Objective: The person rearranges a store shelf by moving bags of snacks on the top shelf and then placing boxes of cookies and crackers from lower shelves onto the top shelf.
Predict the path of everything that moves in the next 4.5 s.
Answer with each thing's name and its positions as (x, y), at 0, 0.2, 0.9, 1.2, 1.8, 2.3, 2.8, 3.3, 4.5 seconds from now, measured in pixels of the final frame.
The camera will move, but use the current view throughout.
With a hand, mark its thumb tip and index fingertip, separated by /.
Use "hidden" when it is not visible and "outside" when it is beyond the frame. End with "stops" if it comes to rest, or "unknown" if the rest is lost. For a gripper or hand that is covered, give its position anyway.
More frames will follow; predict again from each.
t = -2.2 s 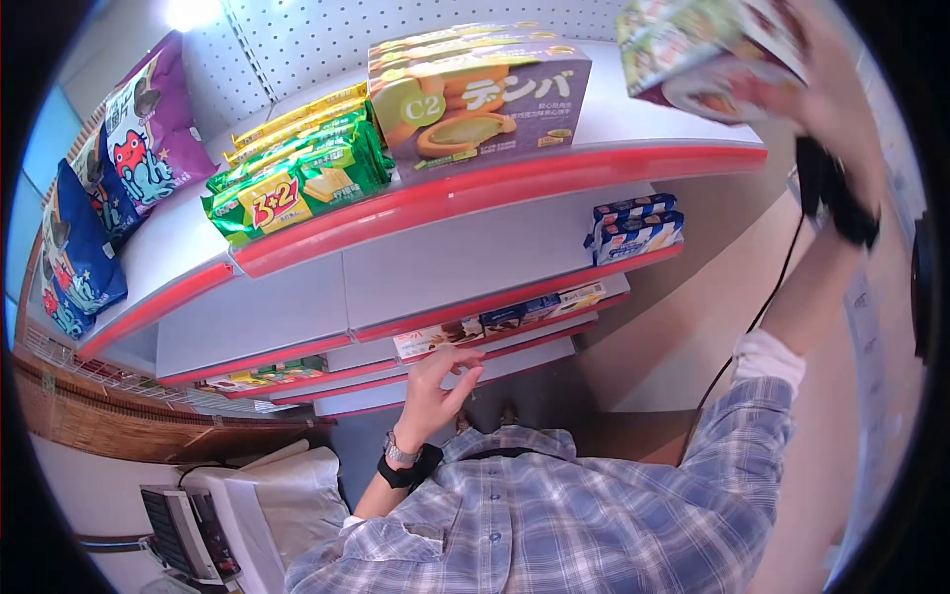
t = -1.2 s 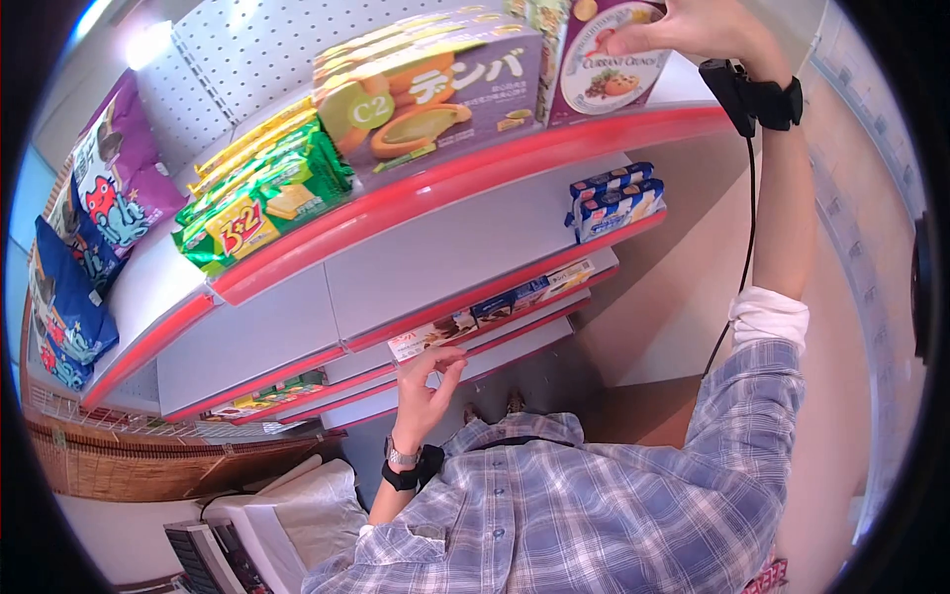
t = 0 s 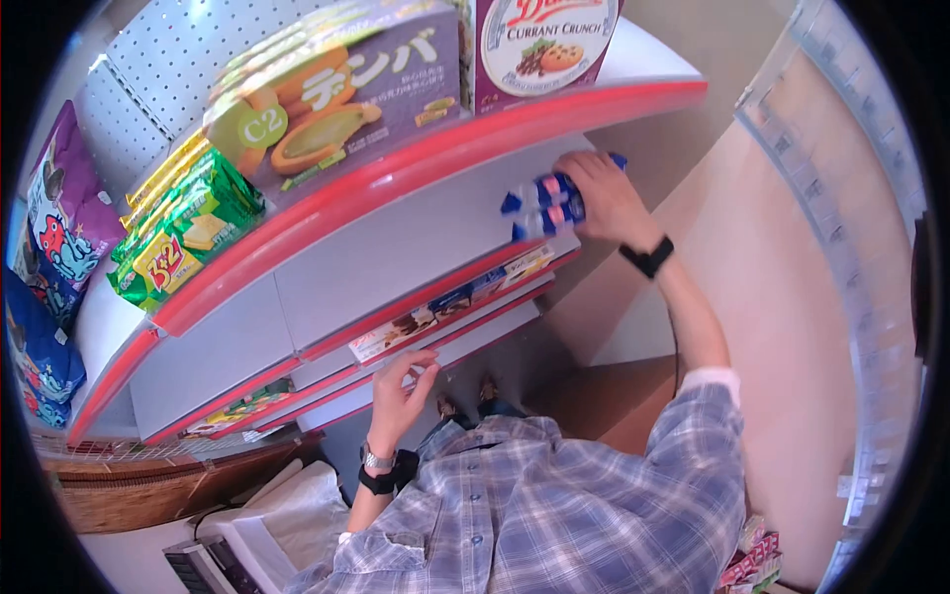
blue and white biscuit packs: (552, 202) (668, 261) outside (646, 26) (643, 43) (644, 39) (660, 47) stops
left hand: (434, 367)/(434, 356) (434, 362)/(433, 352) (424, 369)/(424, 355) (411, 368)/(410, 355) (423, 360)/(421, 347) (423, 363)/(421, 345) (348, 543)/(384, 435) outside outside
right hand: (575, 214)/(559, 169) (649, 258)/(673, 198) outside (652, 40)/outside (671, 76)/(610, 5) (651, 64)/outside (602, 470)/(577, 426) (376, 477)/(373, 472) (427, 548)/(430, 541)

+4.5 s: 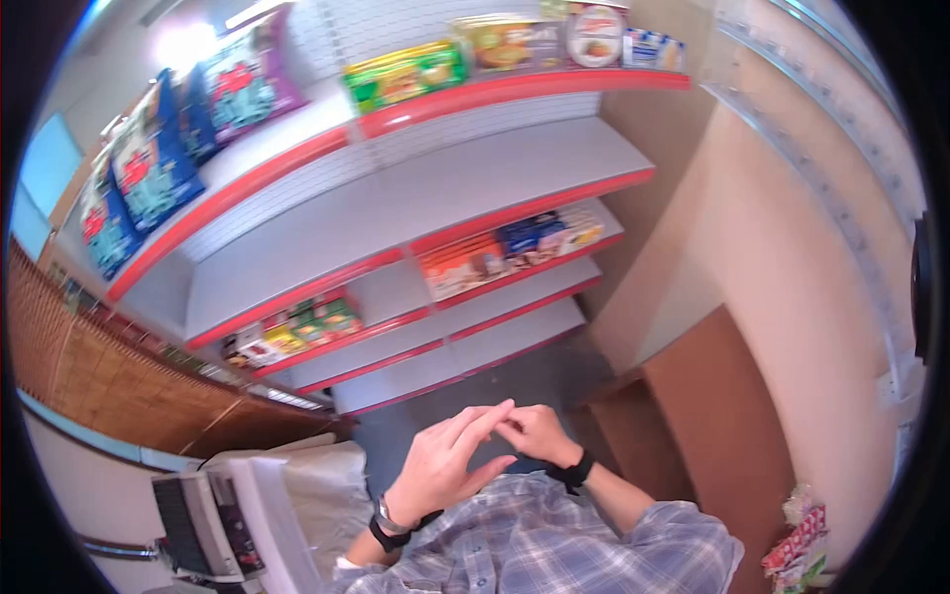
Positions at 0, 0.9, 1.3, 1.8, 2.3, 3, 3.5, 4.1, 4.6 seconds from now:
dark brown cracker boxes: (235, 350) (235, 350) (236, 359) (218, 365) (221, 367) (177, 363) (161, 320) (156, 326) (166, 319)
left hand: (510, 460)/(514, 411) (260, 457)/(264, 457) (215, 435)/(224, 450) (207, 409)/(215, 425) (207, 402)/(211, 407) (208, 401)/(204, 398) (212, 422)/(211, 418) stops
right hand: (496, 425)/(498, 421) (264, 420)/(258, 409) (238, 369)/(224, 347) (224, 372)/(211, 348) (232, 377)/(208, 353) (192, 374)/(166, 341) (165, 320)/(151, 297) (162, 332)/(148, 301) (173, 320)/(161, 287)

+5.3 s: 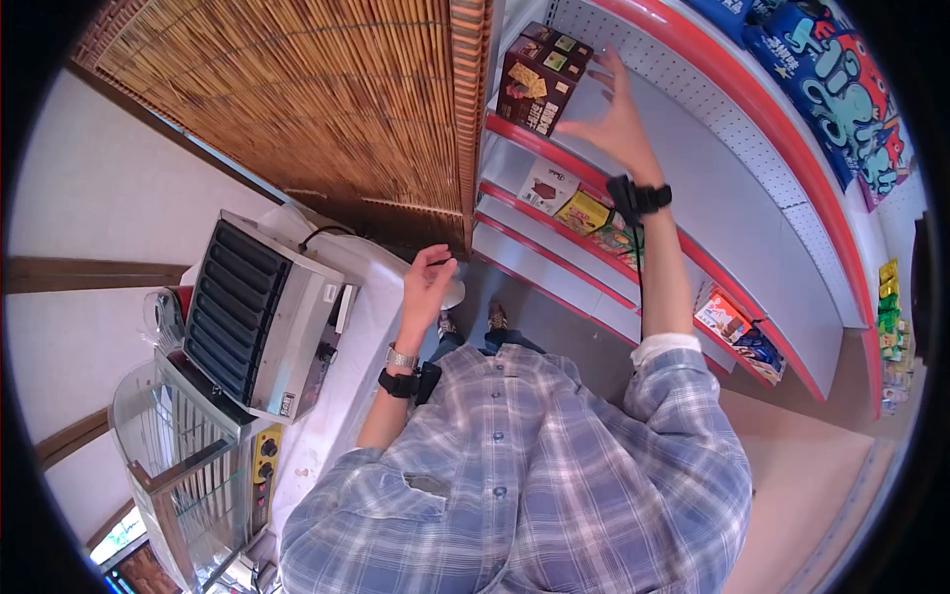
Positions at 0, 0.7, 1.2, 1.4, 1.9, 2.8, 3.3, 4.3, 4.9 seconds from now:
white wafer boxes: (548, 187) (544, 189) (523, 235) (605, 196) (618, 121) (604, 111) (611, 107) stops
yellow and red snack boxes: (583, 212) (583, 212) (583, 212) (583, 212) (583, 212) (583, 212) (583, 212) (597, 226) (660, 154)
left hand: (453, 263)/(446, 248) (455, 271)/(445, 256) (463, 267)/(451, 243) (475, 266)/(467, 243) (469, 266)/(461, 244) unknown
right hand: (557, 117)/(597, 55) (537, 194)/(551, 161) (545, 261)/(546, 196) (622, 249)/(659, 157) (627, 128)/(641, 57) (604, 117)/(622, 49) (556, 250)/(564, 229) (611, 266)/(636, 184) (668, 169)/(677, 103)

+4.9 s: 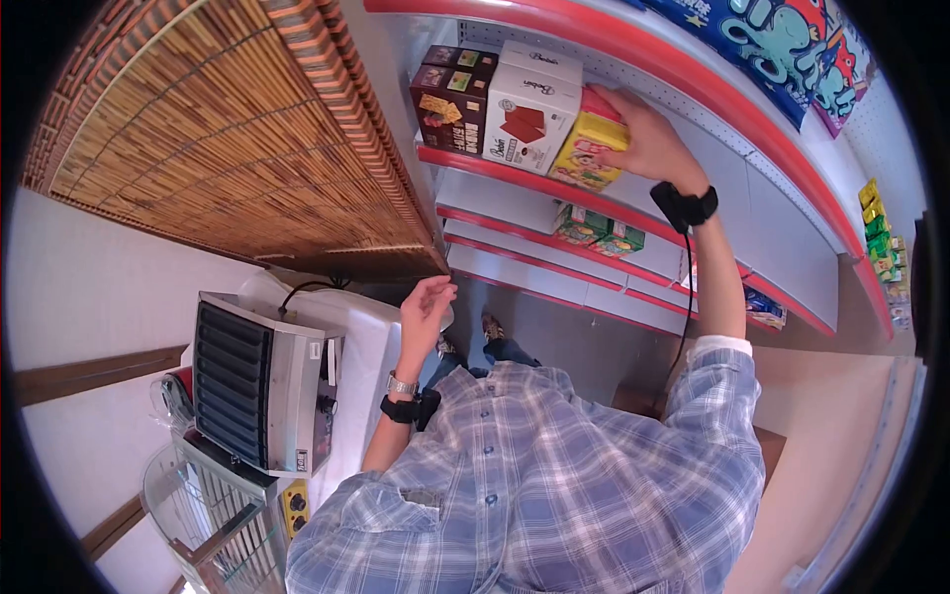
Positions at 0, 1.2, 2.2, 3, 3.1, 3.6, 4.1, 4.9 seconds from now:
green and red biscuit boxes, mostly green: (582, 226) (583, 229) (633, 263) (660, 159) stops
left hand: (450, 292)/(449, 279) (478, 294)/(476, 282) (519, 332)/(493, 246) (565, 334)/(562, 280) (567, 330)/(561, 276) (556, 321)/(546, 268) (536, 318)/(527, 261) (511, 315)/(502, 258)
right hand: (604, 156)/(598, 86) (576, 226)/(574, 198) (664, 308)/(670, 201) (667, 167)/(671, 102) (694, 147)/(689, 109) (695, 146)/(659, 137) (707, 106)/(685, 91) (666, 83)/(660, 76)

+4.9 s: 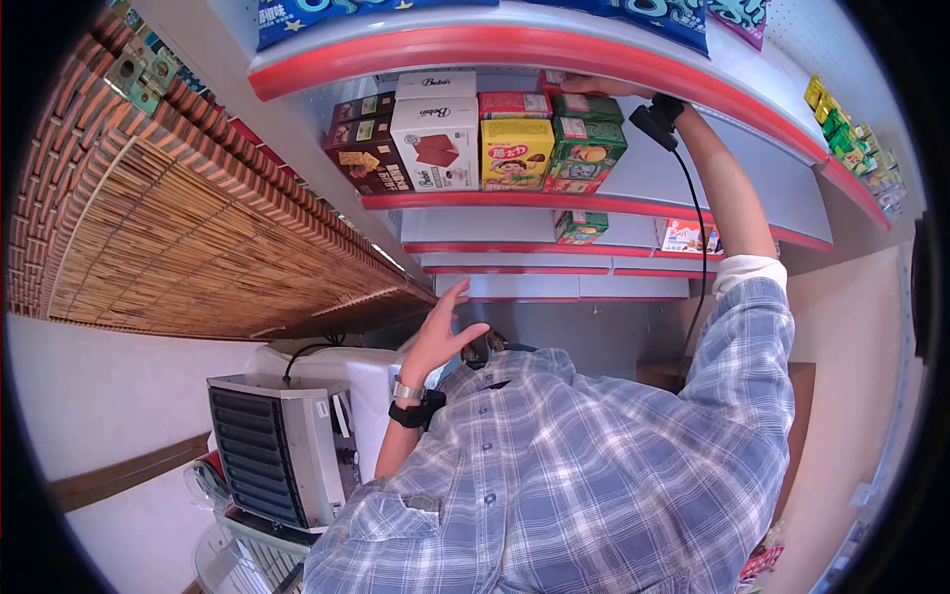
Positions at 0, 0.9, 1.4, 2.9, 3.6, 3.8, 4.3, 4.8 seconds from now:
green and red biscuit boxes, mostly red: (580, 226) (580, 226) (580, 226) (612, 247) (728, 172) (693, 143) (635, 146) (634, 146)
left hand: (486, 331)/(465, 280) (469, 330)/(452, 281) (495, 323)/(485, 273) (605, 267)/(614, 227) (711, 202)/(751, 160) (688, 161)/(697, 105) (618, 107)/(596, 82) (622, 118)/(596, 79)
right hand: (566, 60)/(562, 55) (570, 66)/(571, 56) (620, 218)/(629, 203) (622, 268)/(622, 222) (718, 200)/(749, 138) (697, 168)/(703, 106) (652, 163)/(650, 98) (650, 165)/(649, 96)

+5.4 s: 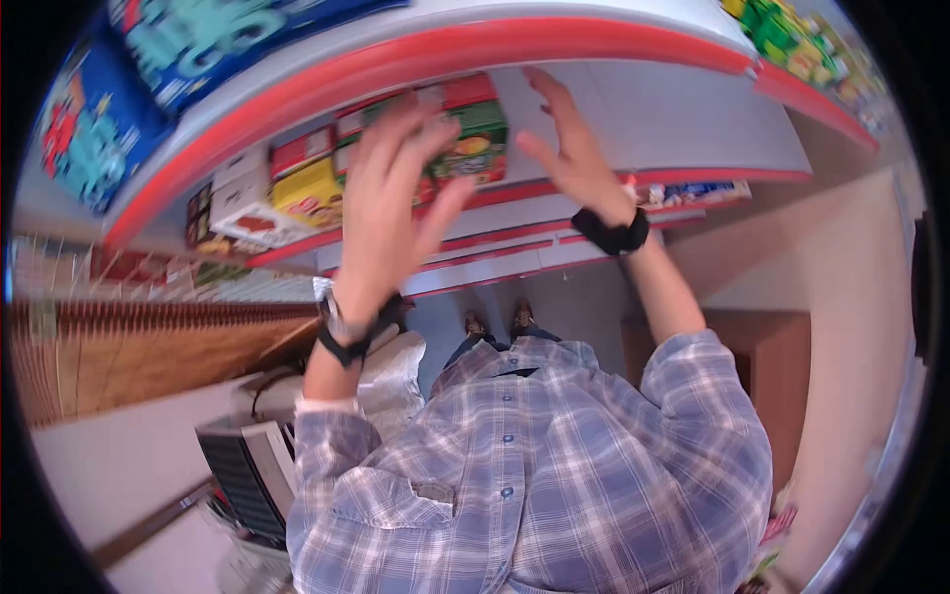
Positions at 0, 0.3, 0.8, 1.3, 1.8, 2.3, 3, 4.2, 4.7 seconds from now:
left hand: (474, 190)/(454, 133) (573, 298)/(574, 284) (630, 275)/(630, 244) (642, 201)/(620, 170) (631, 205)/(628, 173) (627, 195)/(627, 164) (620, 197)/(619, 167) (605, 206)/(602, 176) (596, 215)/(581, 187)
right hand: (516, 141)/(530, 82) (594, 274)/(614, 245) (650, 313)/(655, 291) (717, 309)/(721, 300) (693, 341)/(696, 336) (693, 356)/(696, 350) (681, 337)/(683, 331) (671, 322)/(672, 317) (624, 204)/(642, 183)

